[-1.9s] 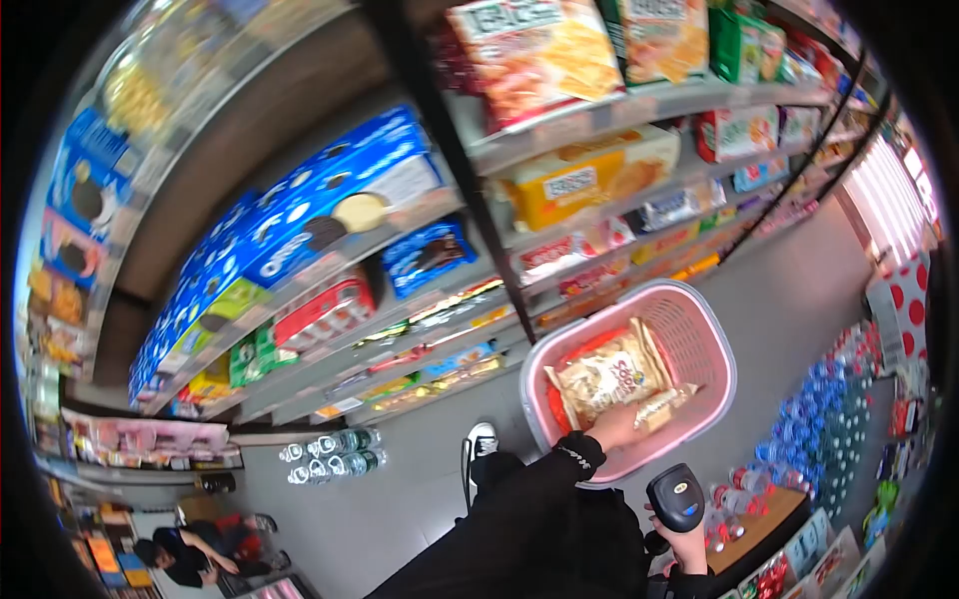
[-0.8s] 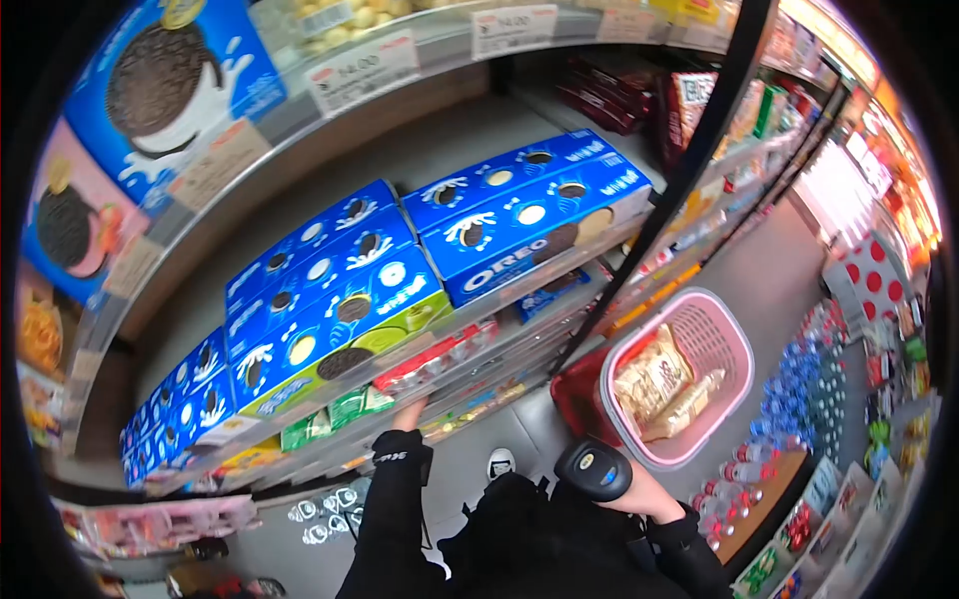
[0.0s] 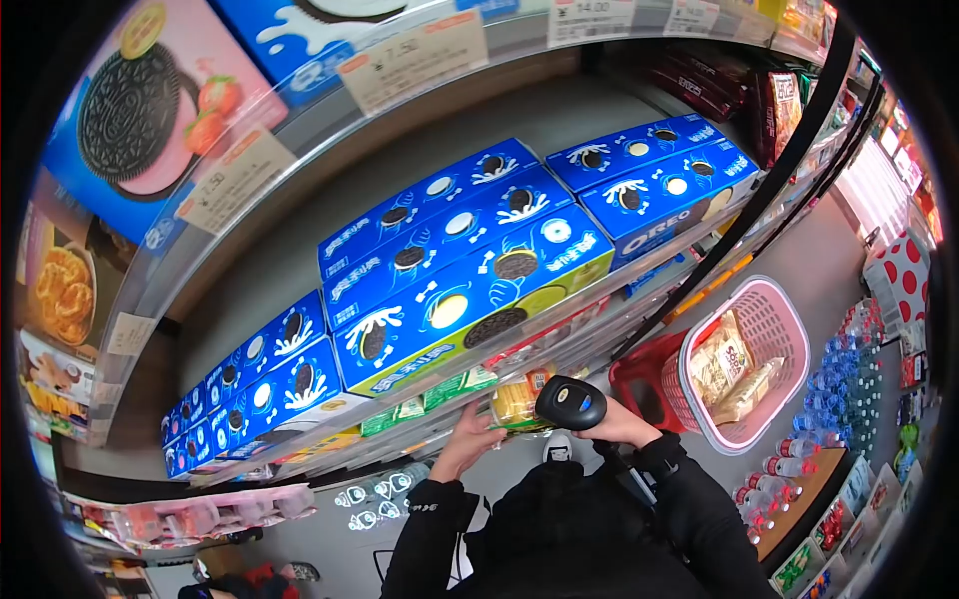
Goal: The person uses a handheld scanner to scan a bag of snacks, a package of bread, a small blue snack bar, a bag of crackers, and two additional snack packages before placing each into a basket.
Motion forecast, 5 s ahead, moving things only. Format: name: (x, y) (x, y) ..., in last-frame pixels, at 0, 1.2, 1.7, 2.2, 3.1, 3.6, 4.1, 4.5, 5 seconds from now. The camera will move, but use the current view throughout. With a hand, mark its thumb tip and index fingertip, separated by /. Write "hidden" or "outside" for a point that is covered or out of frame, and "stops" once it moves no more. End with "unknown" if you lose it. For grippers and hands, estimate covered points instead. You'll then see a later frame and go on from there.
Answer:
black handheld barcode scanner: (571, 403) (699, 520) (757, 522) (766, 524) (790, 464) (789, 490) (774, 469) (751, 448) (716, 412)
orange and green rice cracker bag: (520, 401) (631, 468) (662, 493) (690, 495) (740, 380) (726, 371) (721, 365) stops
red rice cracker bag: (639, 300) (639, 300) (639, 300) (639, 300) (639, 300) (639, 300) (639, 300) (627, 318) (610, 342)
left hand: (504, 431)/(493, 397) (629, 468)/(674, 459) (690, 498)/(719, 454) (719, 506)/(746, 462) (743, 383)/(730, 360) (729, 373)/(723, 353) (687, 367)/(688, 355) (599, 325)/(592, 327) (573, 361)/(575, 350)
right hand: (574, 435)/(566, 409) (705, 546)/(690, 519) (757, 547)/(754, 521) (765, 550)/(763, 526) (778, 493)/(784, 462) (774, 511)/(779, 481) (756, 496)/(760, 471) (735, 481)/(739, 446) (705, 448)/(707, 407)

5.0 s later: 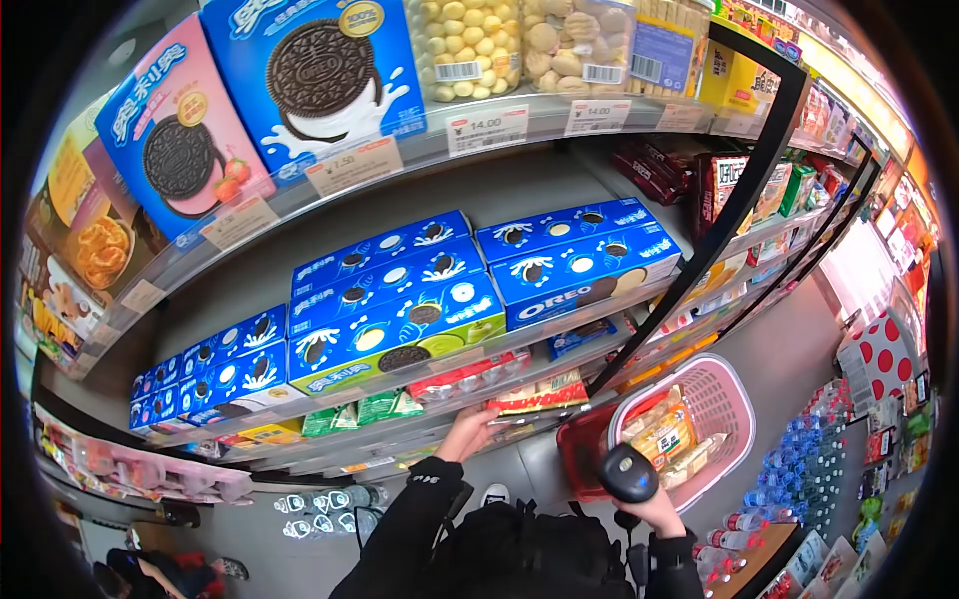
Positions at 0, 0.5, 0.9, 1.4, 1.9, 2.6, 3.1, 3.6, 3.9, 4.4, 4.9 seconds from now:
black handheld barcode scanner: (628, 473) (557, 425) (541, 457) (575, 524) outside (688, 570) (685, 565) (724, 529) (737, 480) (720, 530) (684, 511)
red rice cracker bag: (536, 397) (495, 423) (492, 431) (521, 468) (551, 495) (597, 536) (593, 541) (654, 488) (692, 433) (672, 437) (664, 435)
left hand: (497, 408)/(502, 399) (461, 449)/(465, 416) (464, 412)/(468, 408) (491, 483)/(491, 470) (562, 499)/(586, 496) (628, 524)/(662, 497) (622, 528)/(658, 497) (649, 485)/(644, 472) (687, 427)/(674, 413) (665, 428)/(660, 406) (561, 399)/(560, 385)
right hand: (611, 505)/(621, 468) (553, 457)/(553, 435) (540, 485)/(538, 463) (583, 549)/(572, 517) outside/(632, 585) (689, 595)/(684, 574) (689, 591)/(682, 570) (714, 559)/(715, 517) (724, 504)/(723, 486) (706, 549)/(710, 527) (667, 535)/(670, 511)

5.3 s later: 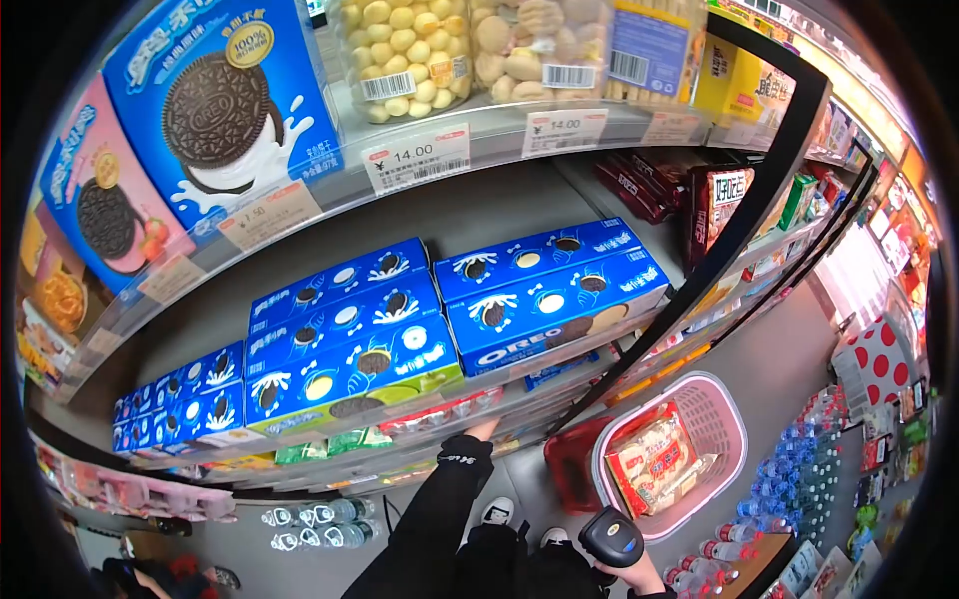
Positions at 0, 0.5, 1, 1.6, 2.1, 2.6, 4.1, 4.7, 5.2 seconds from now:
black handheld barcode scanner: (611, 538) (604, 522) (538, 455) (583, 533) outside outside (708, 546) (710, 512) (713, 531)
red rice cracker bag: (552, 402) (531, 413) (477, 456) (511, 476) (546, 540) outside (662, 504) (681, 470) (682, 474)
left hand: (503, 399)/(493, 383) (480, 407)/(480, 390) (444, 476)/(434, 435) (475, 496)/(480, 487) (529, 558)/(528, 532) (561, 563)/(594, 543) (637, 495)/(629, 482) (679, 457)/(678, 439) (685, 460)/(689, 440)
right hand: (594, 566)/(603, 534) (582, 552)/(598, 514) (537, 489)/(534, 463) (585, 563)/(577, 529) outside/(628, 592) outside (697, 573)/(701, 535) (696, 529)/(701, 512) (696, 552)/(704, 526)

